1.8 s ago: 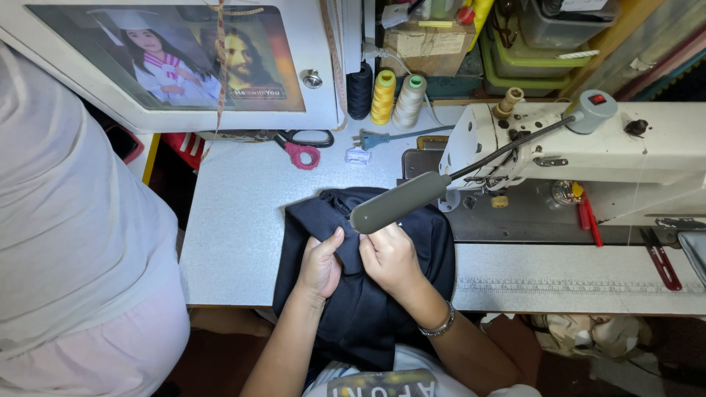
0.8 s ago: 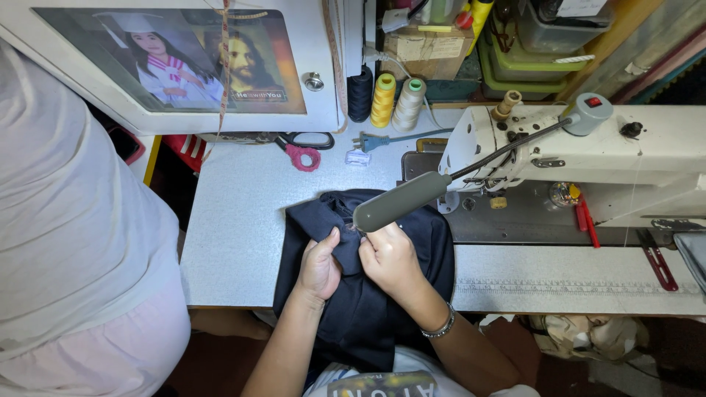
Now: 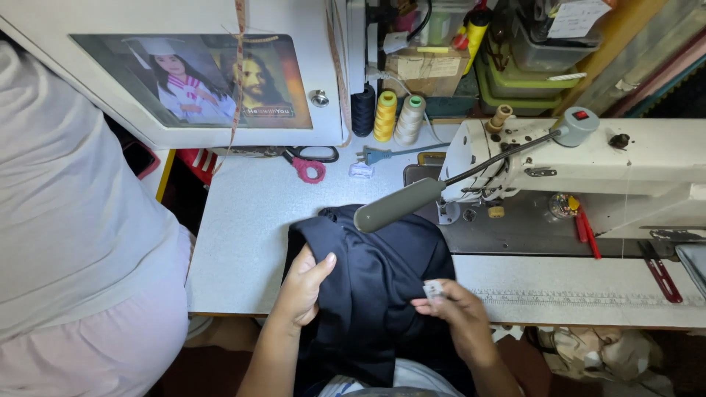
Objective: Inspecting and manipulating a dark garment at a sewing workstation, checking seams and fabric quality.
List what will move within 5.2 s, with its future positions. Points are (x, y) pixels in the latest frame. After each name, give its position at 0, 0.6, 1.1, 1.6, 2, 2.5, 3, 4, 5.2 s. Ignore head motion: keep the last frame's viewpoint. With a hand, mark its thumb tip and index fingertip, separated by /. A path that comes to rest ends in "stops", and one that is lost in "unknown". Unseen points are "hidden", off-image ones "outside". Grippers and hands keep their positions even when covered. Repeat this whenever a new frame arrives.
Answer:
dark navy garment: (373, 289) (397, 292) (386, 298) stops
razor blade: (432, 290) (482, 272) (385, 239) (373, 255) (371, 256) (372, 258) (370, 258) (370, 259) (373, 269)
left hand: (333, 254)/(337, 230) (368, 256)/(367, 235) (350, 247)/(350, 233) (354, 254)/(353, 240) (354, 256)/(353, 242) (352, 260)/(351, 242) (352, 262)/(350, 240) (349, 262)/(353, 242) (363, 270)/(359, 251)
right hand: (434, 298)/(430, 299) (474, 278)/(466, 270) (385, 244)/(390, 254) (373, 258)/(379, 272) (371, 260)/(378, 272) (370, 260)/(375, 270) (369, 261)/(373, 270) (370, 262)/(373, 272) (375, 273)/(383, 285)

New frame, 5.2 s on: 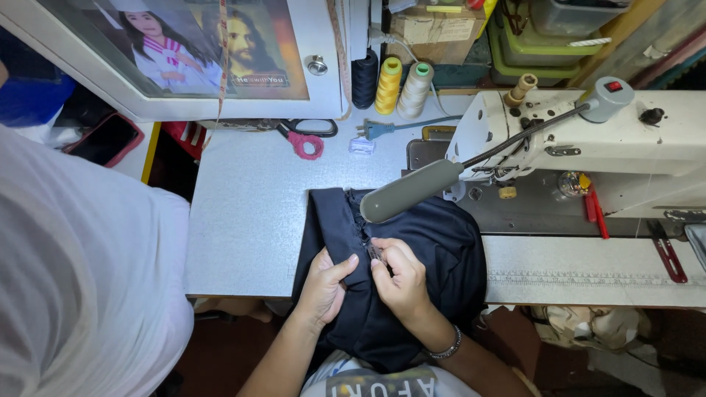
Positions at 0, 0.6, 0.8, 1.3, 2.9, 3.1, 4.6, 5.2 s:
dark navy garment: (384, 285) (384, 283) (384, 282) (385, 281) (385, 281) (386, 281) (349, 322) (380, 273)
razor blade: (374, 254) (370, 251) (371, 251) (371, 253) (370, 255) (372, 255) hidden (408, 217)
left hand: (363, 254)/(359, 234) (360, 256)/(358, 234) (360, 257)/(358, 233) (360, 257)/(360, 233) (354, 257)/(360, 235) (355, 257)/(360, 235) (125, 265)/(126, 232) (350, 193)/(335, 171)
right hand: (375, 258)/(384, 270) (371, 256)/(378, 268) (369, 257)/(377, 269) (372, 257)/(380, 268) (373, 259)/(380, 270) (374, 261)/(383, 271) (609, 338)/(615, 336) (409, 227)/(397, 216)

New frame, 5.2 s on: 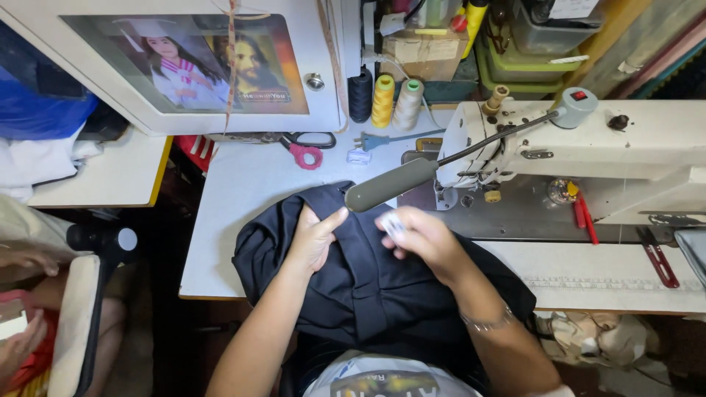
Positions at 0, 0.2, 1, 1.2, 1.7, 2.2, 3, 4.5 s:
dark navy garment: (370, 281) (366, 264) (364, 259) stops
razor blade: (393, 225) (358, 168) (359, 190) (358, 192) (355, 195) (352, 194) (351, 194) (357, 194)
left hand: (341, 204)/(328, 184) (332, 182)/(322, 163) (340, 198)/(338, 178) (342, 198)/(340, 180) (342, 203)/(337, 185) (341, 204)/(339, 181) stops
right hand: (393, 234)/(383, 225) (355, 176)/(360, 181) (360, 196)/(364, 203) (360, 196)/(365, 201) (357, 198)/(362, 203) (354, 197)/(360, 202) (352, 196)/(357, 200) (360, 198)/(360, 194)

